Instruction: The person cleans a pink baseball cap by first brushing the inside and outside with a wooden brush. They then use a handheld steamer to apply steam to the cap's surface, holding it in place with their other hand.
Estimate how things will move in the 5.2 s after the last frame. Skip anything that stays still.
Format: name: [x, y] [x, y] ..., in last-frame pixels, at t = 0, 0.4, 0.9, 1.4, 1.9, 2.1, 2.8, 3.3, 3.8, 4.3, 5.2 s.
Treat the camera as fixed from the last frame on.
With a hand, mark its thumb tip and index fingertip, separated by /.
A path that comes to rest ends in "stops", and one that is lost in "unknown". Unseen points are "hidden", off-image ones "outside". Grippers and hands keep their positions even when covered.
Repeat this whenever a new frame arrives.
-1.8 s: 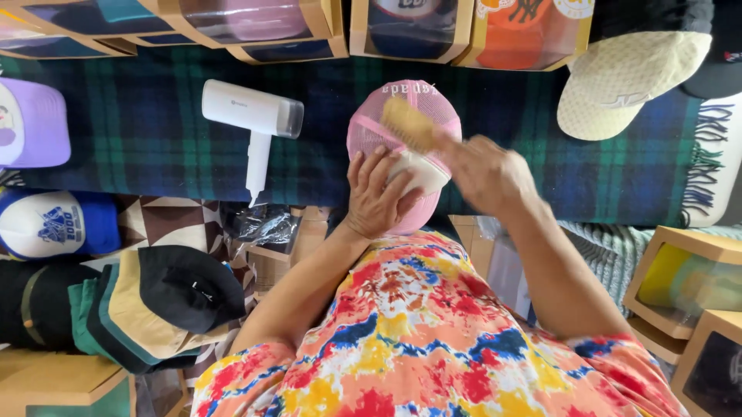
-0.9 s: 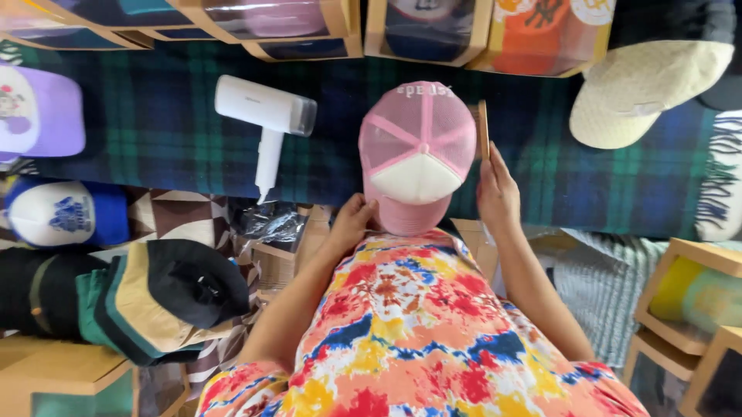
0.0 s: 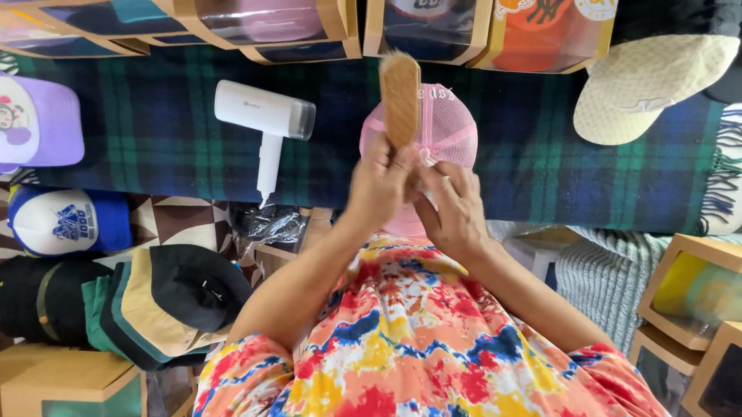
pink and white mesh baseball cap: [421, 151] [419, 153] [414, 149] [415, 151] [413, 155] [416, 155] [412, 163] [414, 161] [410, 156] [415, 153] [419, 155]
wooden brush: [401, 112] [414, 112] [365, 84] [346, 121] [366, 131] [349, 136] [459, 109] [422, 121] [342, 141] [340, 159] [336, 142]
left hand: [410, 149]/[411, 148] [391, 120]/[375, 126] [349, 97]/[340, 104] [336, 129]/[323, 142] [339, 152]/[339, 166] [338, 153]/[336, 167] [447, 105]/[417, 110] [401, 111]/[372, 124] [331, 157]/[333, 175] [332, 181]/[337, 199] [334, 164]/[337, 182]
right hand: [413, 191]/[422, 173] [410, 197]/[411, 186] [411, 187]/[412, 188] [408, 189]/[411, 184] [408, 188]/[411, 185] [408, 188]/[412, 187] [412, 189]/[410, 186] [408, 192]/[409, 184] [411, 196]/[419, 179] [415, 198]/[429, 173] [418, 192]/[426, 180]

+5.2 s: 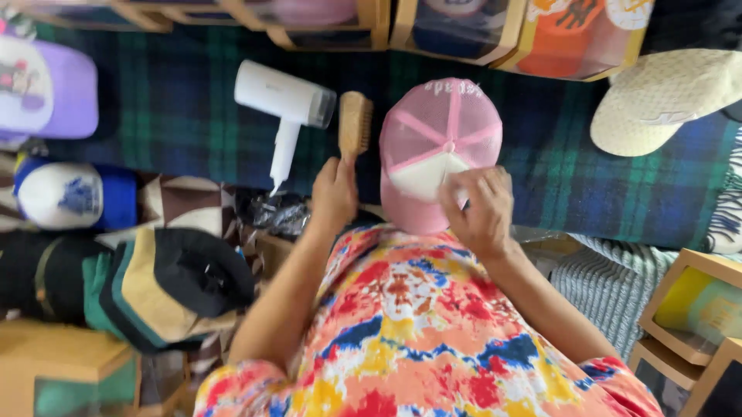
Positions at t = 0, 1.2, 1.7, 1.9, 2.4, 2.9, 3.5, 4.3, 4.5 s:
pink and white mesh baseball cap: [439, 152] [440, 152] [433, 156] [436, 143] [419, 127] [426, 121] stops
wooden brush: [352, 134] [459, 90] [505, 109] [516, 93] [475, 102] [475, 141] [413, 202] [424, 213] [512, 180]
left hand: [349, 156]/[350, 174] [436, 187]/[424, 149] [377, 139]/[374, 122] [381, 116]/[382, 102] [380, 167]/[379, 161] [381, 163]/[383, 164] [379, 165]/[385, 168] [377, 169]/[382, 176] [376, 169]/[382, 176]
right hand: [435, 189]/[444, 177] [488, 108]/[488, 80] [507, 129]/[491, 146] [508, 107]/[495, 132] [485, 134]/[485, 150] [480, 167]/[488, 177] [440, 207]/[452, 205] [440, 219]/[451, 215] [503, 201]/[522, 209]

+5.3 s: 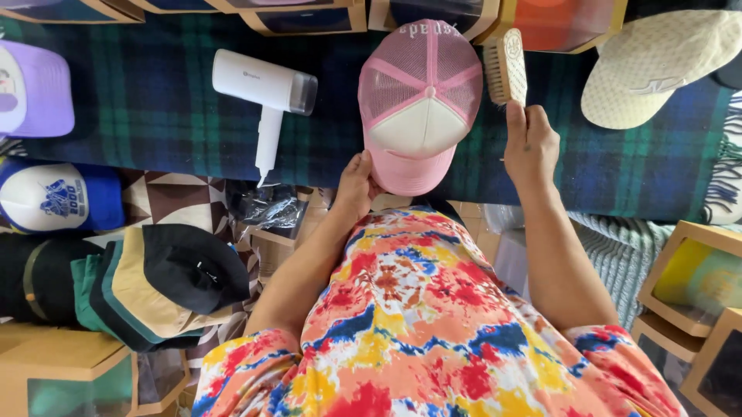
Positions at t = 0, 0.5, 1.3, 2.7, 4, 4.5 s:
pink and white mesh baseball cap: [419, 105] [415, 106] [414, 119] [415, 130] stops
wooden brush: [509, 79] [519, 105] [509, 113] stops
white handheld steamer: [267, 93] [267, 93] [267, 93] [474, 39] [456, 35] [473, 38]
left hand: [363, 153]/[371, 158] [358, 146]/[363, 150] [352, 108]/[351, 93] [433, 49]/[426, 35] [411, 54]/[401, 37] [430, 63]/[419, 40]
right hand: [501, 109]/[509, 124] [507, 137]/[524, 116] [481, 87]/[447, 78] [394, 168]/[399, 154] stops

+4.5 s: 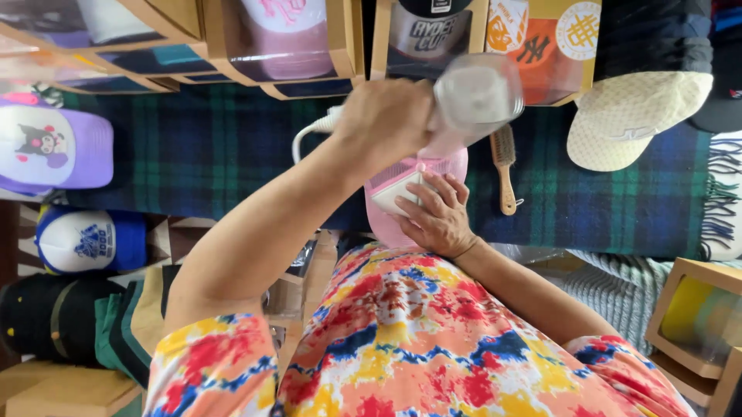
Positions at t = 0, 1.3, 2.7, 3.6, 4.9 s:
white handheld steamer: [461, 107] [427, 58] [383, 133] [322, 160] [390, 133]
left hand: [426, 126]/[416, 108] [394, 75]/[390, 63] [362, 168]/[341, 152] [329, 185]/[325, 189] [370, 173]/[347, 158]
right hand: [397, 214]/[397, 201] [396, 215]/[397, 201] [422, 181]/[429, 167] [431, 162]/[441, 131] [441, 148]/[445, 119]

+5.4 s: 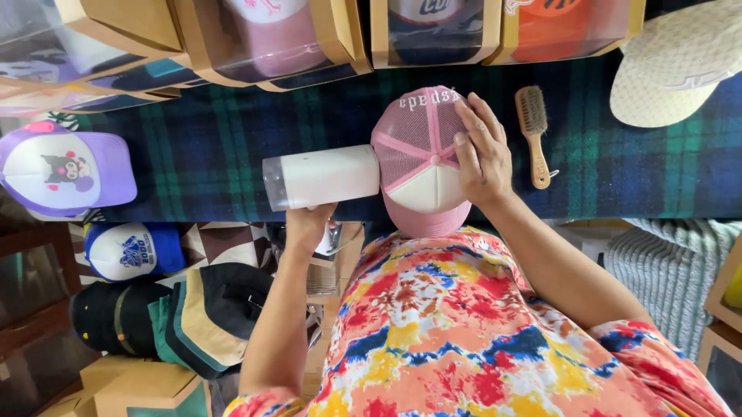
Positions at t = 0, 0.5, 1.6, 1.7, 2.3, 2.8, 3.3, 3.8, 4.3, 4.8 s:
white handheld steamer: [322, 181] [325, 136] [382, 110] [416, 95] [339, 109] [325, 116] [325, 122] [375, 182] [557, 146] [523, 122]
left hand: [335, 193]/[326, 192] [332, 155]/[325, 150] [364, 148]/[345, 131] [395, 138]/[366, 124] [347, 148]/[320, 137] [333, 152]/[324, 150] [333, 155]/[331, 158] [400, 246]/[395, 242] [455, 196]/[444, 162] [449, 179]/[440, 170]
right hand: [460, 135]/[460, 103] [463, 133]/[456, 111] [473, 139]/[475, 108] [477, 136]/[476, 112] [469, 135]/[478, 103] [456, 138]/[472, 100] [457, 136]/[473, 102] [422, 264]/[430, 215] [555, 190]/[568, 206] [536, 175]/[546, 139]

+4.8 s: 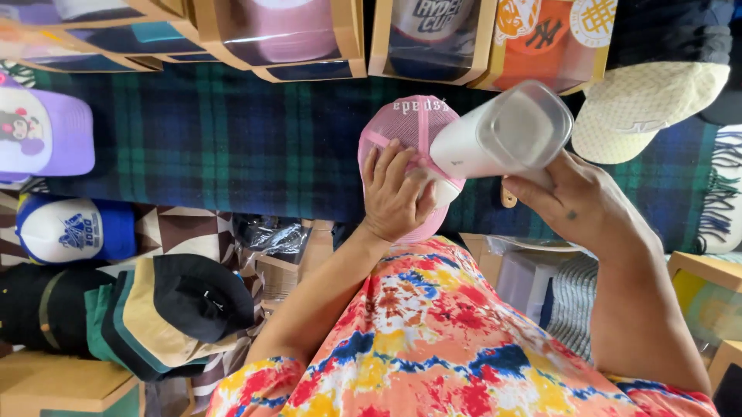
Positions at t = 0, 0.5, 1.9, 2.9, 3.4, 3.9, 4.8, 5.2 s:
white handheld steamer: [504, 137] [497, 141] [509, 164] [514, 129] [513, 154] [518, 76] [533, 168] [520, 208]
left hand: [433, 182]/[425, 173] [431, 183]/[424, 175] [432, 182]/[423, 173] [432, 187]/[421, 173] [432, 186]/[421, 173] [432, 184]/[423, 174] [417, 107]/[418, 89] [417, 109]/[418, 94]
right hand: [512, 185]/[523, 155] [501, 189]/[519, 159] [504, 210]/[528, 187] [527, 145]/[511, 152] [526, 166]/[511, 173] [534, 94]/[530, 104] [527, 204]/[529, 211] [515, 228]/[507, 228]

